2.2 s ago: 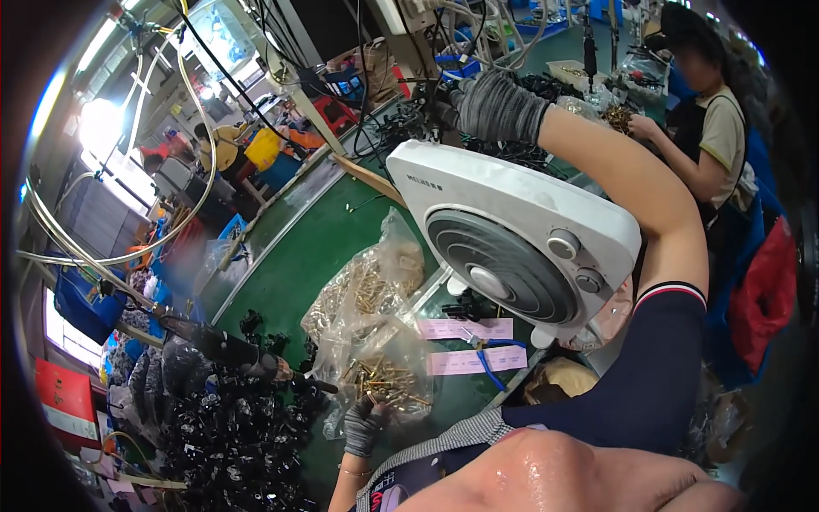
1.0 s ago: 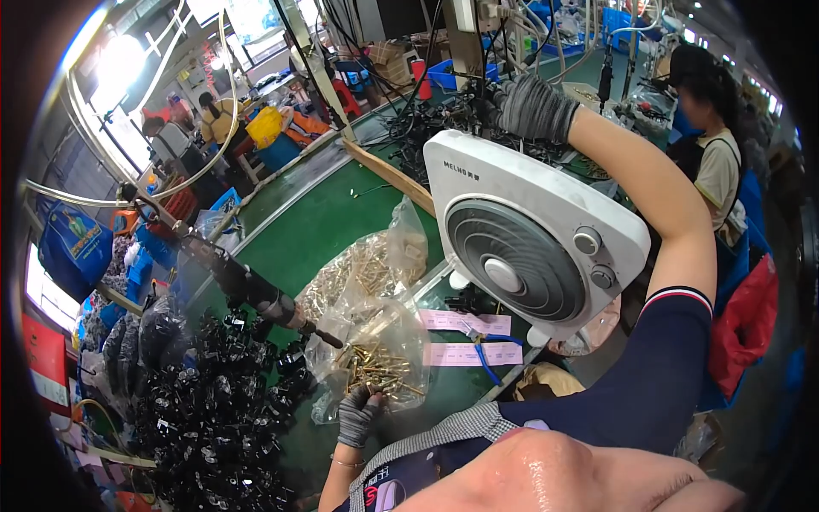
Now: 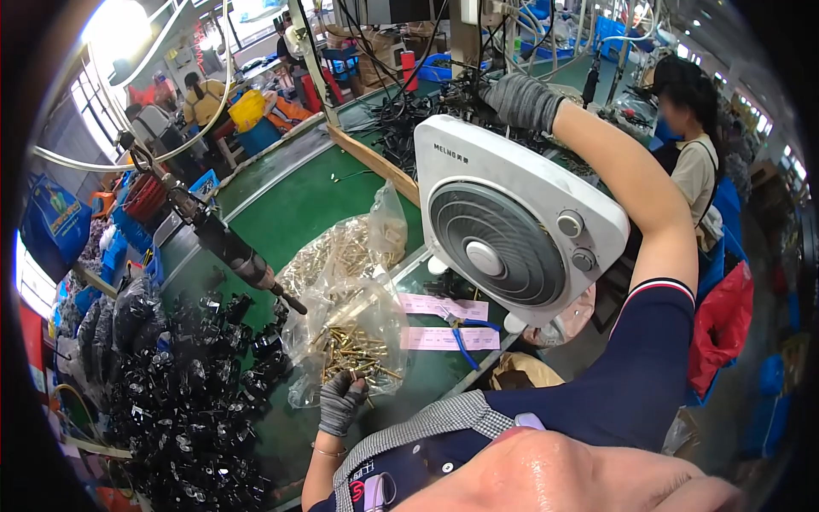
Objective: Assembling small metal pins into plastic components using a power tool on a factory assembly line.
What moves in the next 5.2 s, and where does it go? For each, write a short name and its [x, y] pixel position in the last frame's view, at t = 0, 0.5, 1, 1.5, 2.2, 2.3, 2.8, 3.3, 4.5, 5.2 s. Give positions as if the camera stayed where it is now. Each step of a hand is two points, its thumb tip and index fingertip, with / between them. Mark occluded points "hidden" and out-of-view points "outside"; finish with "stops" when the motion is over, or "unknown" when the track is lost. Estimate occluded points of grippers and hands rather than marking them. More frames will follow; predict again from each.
black hanging power screwdriver: [228, 246] [228, 246] [228, 246] [228, 246] [228, 246] [228, 246] [239, 293] [240, 301] [236, 313] [232, 296]
brass bolt: [367, 397] [369, 398] [374, 375] [344, 415] [353, 406] [355, 404] [335, 374] [332, 377] hidden hidden
left hand: [360, 380]/[363, 377] [362, 378]/[364, 373] [376, 384]/[381, 379] [349, 422]/[353, 419] [361, 419]/[366, 413] [361, 414]/[364, 407] [339, 381]/[343, 378] [336, 382]/[338, 381] [325, 370]/[328, 372] [328, 376]/[308, 361]
right hand: [500, 104]/[495, 97] [497, 102]/[490, 96] [541, 296]/[519, 297] [345, 412]/[342, 405] [356, 400]/[348, 394] [358, 396]/[350, 387] [239, 325]/[233, 299] [243, 341]/[240, 314] [232, 340]/[231, 311] [404, 365]/[404, 356]

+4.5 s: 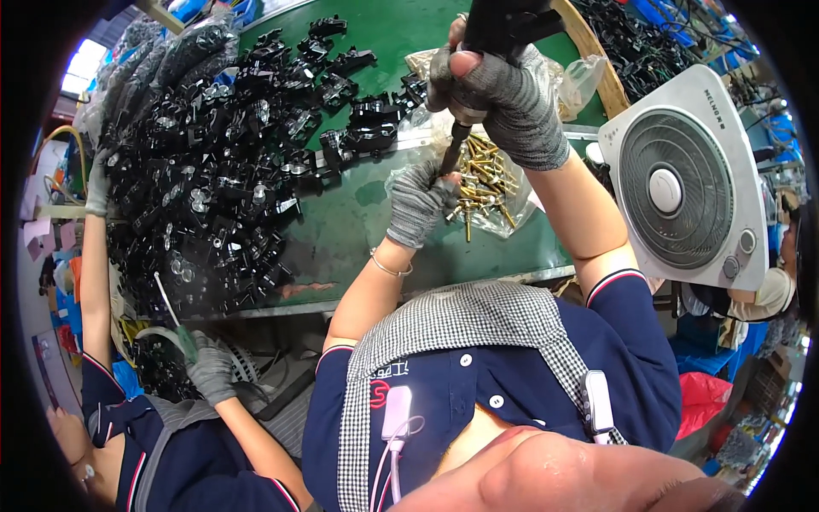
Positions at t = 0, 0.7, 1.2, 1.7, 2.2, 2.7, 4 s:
black hanging power screwdriver: [493, 38] outside stops
open clear bag of long brass bolts: [481, 179] [468, 170] [487, 142] [492, 155] stops
left hand: [456, 172]/[455, 176] [425, 180]/[411, 153] [424, 156]/[426, 141] [349, 243]/[339, 228] [351, 266]/[349, 257] [365, 273]/[359, 262] unknown
right hand: [469, 64]/[450, 34] [514, 215]/[515, 205] [551, 175]/[552, 169] [580, 210]/[582, 198] [511, 247]/[515, 244] [516, 248]/[527, 243] [510, 250]/[515, 241]

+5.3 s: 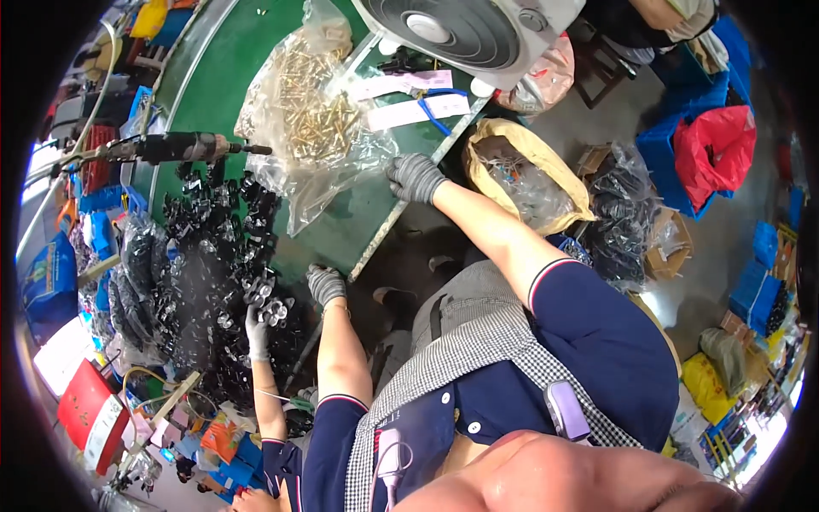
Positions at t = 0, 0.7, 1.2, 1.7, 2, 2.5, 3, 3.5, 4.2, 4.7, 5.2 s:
black hanging power screwdriver: [173, 147] [173, 147] [173, 147] [173, 147] [173, 147] [178, 160] [199, 295] [190, 289] [132, 207] stops
left hand: [329, 266]/[321, 264] [379, 316]/[372, 312] [394, 310]/[393, 306] [422, 339]/[417, 334] [412, 318]/[412, 315] [350, 285]/[346, 278] [319, 231]/[321, 218] [302, 258]/[311, 243] [322, 258]/[329, 253] stops
right hand: [400, 185]/[400, 175] [570, 230]/[573, 228] [512, 193]/[511, 186] [452, 178]/[452, 169] [339, 76]/[336, 55] [222, 159]/[206, 144] [245, 276]/[226, 247] [232, 266]/[223, 241] [195, 133]/[181, 112] unknown

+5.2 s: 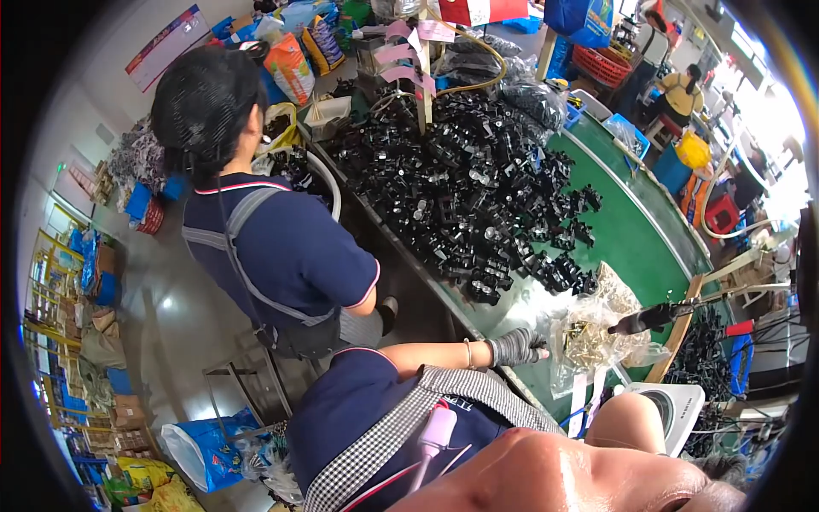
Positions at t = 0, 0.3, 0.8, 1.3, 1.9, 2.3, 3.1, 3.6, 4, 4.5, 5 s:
left hand: [547, 354]/[537, 354] [545, 353]/[536, 351] [541, 352]/[532, 350] [528, 369]/[523, 365] [521, 433]/[523, 425] [490, 498]/[496, 488] outside/[457, 508] outside [435, 509]/[436, 509] [435, 509]/[436, 509] [445, 506]/[449, 505]
right hand: [723, 397]/[730, 382] [729, 401]/[736, 387] [731, 444]/[743, 424] unknown

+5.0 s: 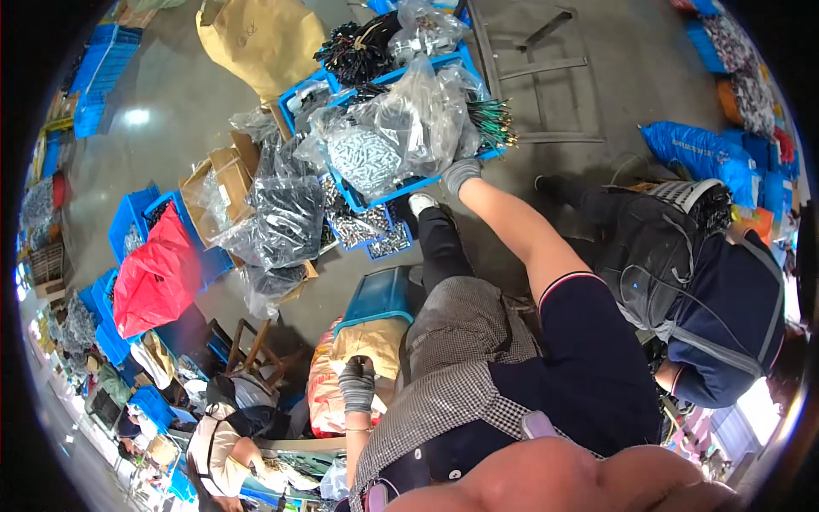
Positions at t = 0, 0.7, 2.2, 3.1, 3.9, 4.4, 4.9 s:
left hand: [369, 360]/[368, 362] [401, 378]/[400, 379] [427, 383]/[426, 384] [458, 407]/[460, 405] [458, 409]/[462, 403] [532, 441]/[531, 433] [510, 459]/[509, 457]
right hand: [451, 178]/[452, 171] [376, 204]/[382, 202] [420, 173]/[425, 171] [385, 218]/[380, 210] [285, 311]/[282, 305] [425, 434]/[422, 431] [465, 473]/[465, 471]

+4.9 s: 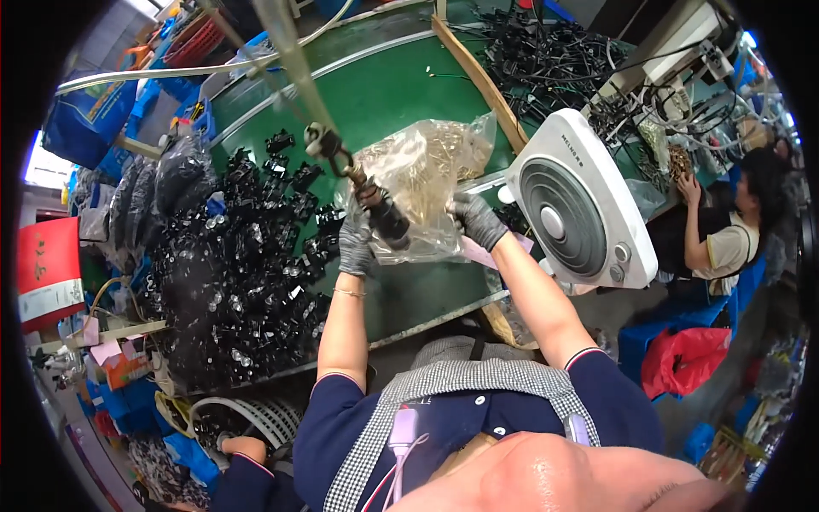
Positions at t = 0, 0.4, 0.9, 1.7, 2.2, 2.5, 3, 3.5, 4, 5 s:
open clear bag of long brass bolts: [416, 205] [416, 196] [418, 202] [393, 242] [458, 317] [516, 357] [567, 430] [634, 393] [694, 335] [740, 284]
clear bag of small brass pins: [435, 147] [435, 147] [380, 165] [362, 262] [417, 339] [472, 359] [560, 414] [643, 367] [694, 318] [742, 282]
left hand: [366, 218]/[366, 207] [424, 227]/[419, 222] [418, 234]/[423, 220] [361, 260]/[382, 258] [419, 306]/[432, 313] [478, 328]/[480, 336] [559, 386]/[553, 391] [628, 357]/[623, 362] [675, 310]/[673, 315] [726, 272]/[723, 279]
right hand: [448, 205]/[448, 207] [434, 241]/[432, 241] [418, 185]/[404, 190] [407, 218]/[407, 198] [443, 359]/[432, 335] [492, 378]/[494, 362] [562, 446]/[574, 434] [647, 403]/[651, 397] [711, 341]/[714, 335] [750, 282]/[752, 270]

